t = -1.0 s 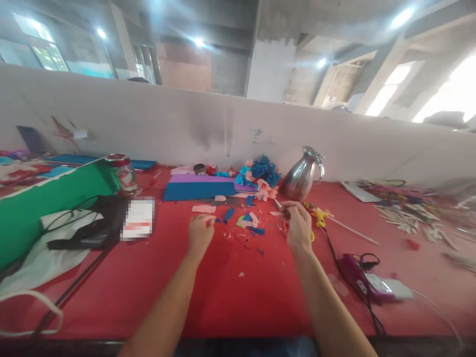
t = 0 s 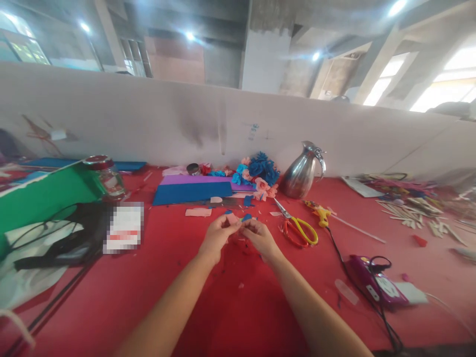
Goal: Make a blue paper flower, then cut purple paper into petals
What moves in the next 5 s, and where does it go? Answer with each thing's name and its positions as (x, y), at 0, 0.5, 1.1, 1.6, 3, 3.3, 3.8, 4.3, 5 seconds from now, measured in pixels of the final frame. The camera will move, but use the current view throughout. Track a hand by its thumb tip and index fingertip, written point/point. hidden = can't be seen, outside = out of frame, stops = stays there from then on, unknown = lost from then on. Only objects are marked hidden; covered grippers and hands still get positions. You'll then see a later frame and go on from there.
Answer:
blue paper flower: (253, 234) (253, 234) (253, 234) (254, 234) (243, 220) (240, 220) (240, 219) (239, 218) (239, 224)
small pink paper piece: (234, 219) (235, 222) (248, 211) (231, 217) (245, 235) stops
left hand: (242, 224)/(238, 226) (236, 222)/(235, 219) (238, 226)/(235, 210) (232, 218)/(232, 220) (240, 226)/(244, 224) (243, 228)/(245, 225) (248, 230)/(252, 231) (237, 221)/(236, 217) (240, 225)/(236, 224)
right hand: (239, 228)/(239, 230) (239, 224)/(238, 231) (251, 218)/(251, 222) (255, 232)/(254, 227) (245, 228)/(248, 210) (239, 229)/(240, 223) (242, 228)/(240, 227) (243, 226)/(240, 228) (242, 227)/(244, 229)

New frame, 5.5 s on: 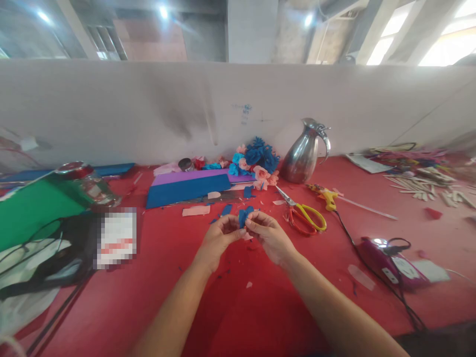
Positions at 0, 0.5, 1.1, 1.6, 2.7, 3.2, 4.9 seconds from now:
blue paper flower: (242, 218) (245, 218) (243, 217) (236, 213) (230, 212) (194, 198) (206, 200)
left hand: (247, 230)/(243, 223) (245, 230)/(245, 228) (245, 229)/(244, 226) (242, 225)/(238, 222) (241, 225)/(236, 226) (206, 207)/(201, 205) (216, 212)/(210, 211)
right hand: (246, 221)/(248, 222) (251, 217)/(249, 218) (251, 216)/(249, 217) (244, 220)/(244, 221) (245, 226)/(238, 226) (273, 201)/(269, 207) (306, 212)/(304, 213)

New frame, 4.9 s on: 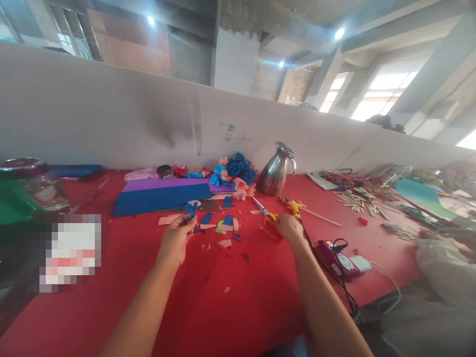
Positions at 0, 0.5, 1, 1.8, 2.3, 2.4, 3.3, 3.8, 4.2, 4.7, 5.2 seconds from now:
yellow hot glue gun: (295, 207) (292, 206) (290, 206) (262, 207) (264, 209) (263, 209) (263, 211) (254, 213) (257, 211) (247, 218) (237, 226)
blue paper flower: (191, 208) (193, 210) (195, 212) (193, 215) (206, 216) (217, 212) (205, 218) (209, 220) (206, 221) (202, 223) (203, 224)
blue paper petal: (228, 220) (228, 220) (228, 220) (228, 220) (228, 220) (228, 220) (228, 220) (235, 231) (239, 232) stops
left hand: (200, 219)/(194, 219) (200, 218)/(195, 218) (203, 223)/(199, 220) (205, 221)/(199, 224) (211, 223)/(209, 225) (219, 223)/(217, 223) (223, 222)/(214, 224) (226, 227)/(216, 226) (222, 230)/(211, 229) (212, 230)/(203, 233) unknown

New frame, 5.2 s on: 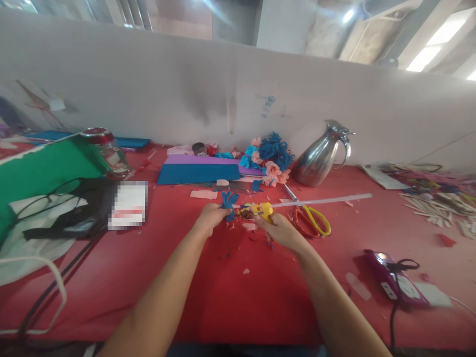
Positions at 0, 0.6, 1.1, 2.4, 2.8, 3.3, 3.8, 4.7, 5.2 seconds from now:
yellow hot glue gun: (263, 210) (257, 213) (259, 212) (275, 205) (284, 206) (302, 206) stops
blue paper flower: (228, 201) (229, 203) (229, 203) (229, 202) (233, 196) (243, 194) (250, 194) (254, 197) (254, 199)
blue paper petal: (263, 216) (263, 216) (263, 216) (263, 216) (263, 216) (262, 210) (258, 198) (259, 201) hidden
right hand: (254, 218)/(265, 234) (250, 221)/(264, 234) (252, 219)/(260, 234) (265, 209)/(269, 224) (282, 203)/(285, 207) (266, 200)/(261, 212) (262, 192)/(254, 200) stops

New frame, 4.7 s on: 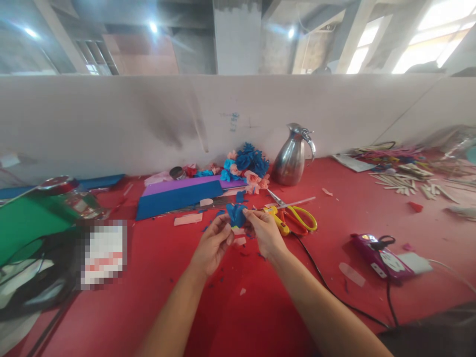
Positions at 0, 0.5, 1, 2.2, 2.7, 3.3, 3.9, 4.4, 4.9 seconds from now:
blue paper flower: (235, 213) (236, 215) (235, 215) (234, 215) (234, 218) (233, 217) (233, 216) (233, 216) (215, 210)
blue paper petal: (241, 216) hidden hidden hidden hidden hidden hidden (250, 227) (250, 227)
left hand: (235, 226)/(233, 218) (235, 225)/(231, 222) (233, 223)/(228, 226) (233, 226)/(230, 223) (231, 227)/(230, 227) (231, 227)/(230, 226) (231, 227)/(228, 225) (232, 229)/(227, 227) (220, 221)/(214, 221)
right hand: (243, 209)/(239, 217) (243, 210)/(238, 218) (244, 213)/(241, 214) (234, 222)/(233, 221) (240, 214)/(237, 219) (242, 211)/(240, 218) (248, 207)/(243, 214) (248, 209)/(249, 210) (263, 207)/(261, 207)

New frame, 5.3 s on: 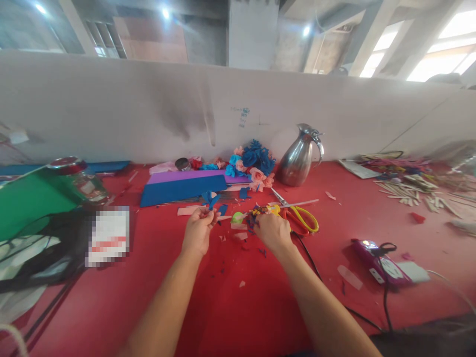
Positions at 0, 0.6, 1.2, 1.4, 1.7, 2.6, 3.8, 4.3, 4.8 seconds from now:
yellow hot glue gun: (273, 210) (273, 210) (273, 210) (273, 210) (273, 211) (275, 214) (275, 212) (296, 191) (288, 191)
blue paper flower: (210, 200) (214, 206) (217, 212) (216, 212) (201, 208) (211, 212) (217, 209) hidden hidden
blue paper petal: (252, 224) (235, 213) (233, 219) (232, 219) (219, 214) (233, 224) hidden (233, 217) (233, 217)
left hand: (218, 211)/(209, 212) (233, 220)/(228, 214) (233, 218)/(231, 219) (228, 217)/(227, 217) (218, 212)/(211, 214) (231, 219)/(226, 223) (225, 214)/(217, 217) unknown
right hand: (258, 225)/(259, 226) (238, 219)/(244, 228) (240, 223)/(237, 228) (262, 213)/(260, 212) (273, 215)/(279, 213) (234, 221)/(236, 228) (276, 221)/(277, 215) (283, 201)/(285, 198) (282, 199)/(286, 198)

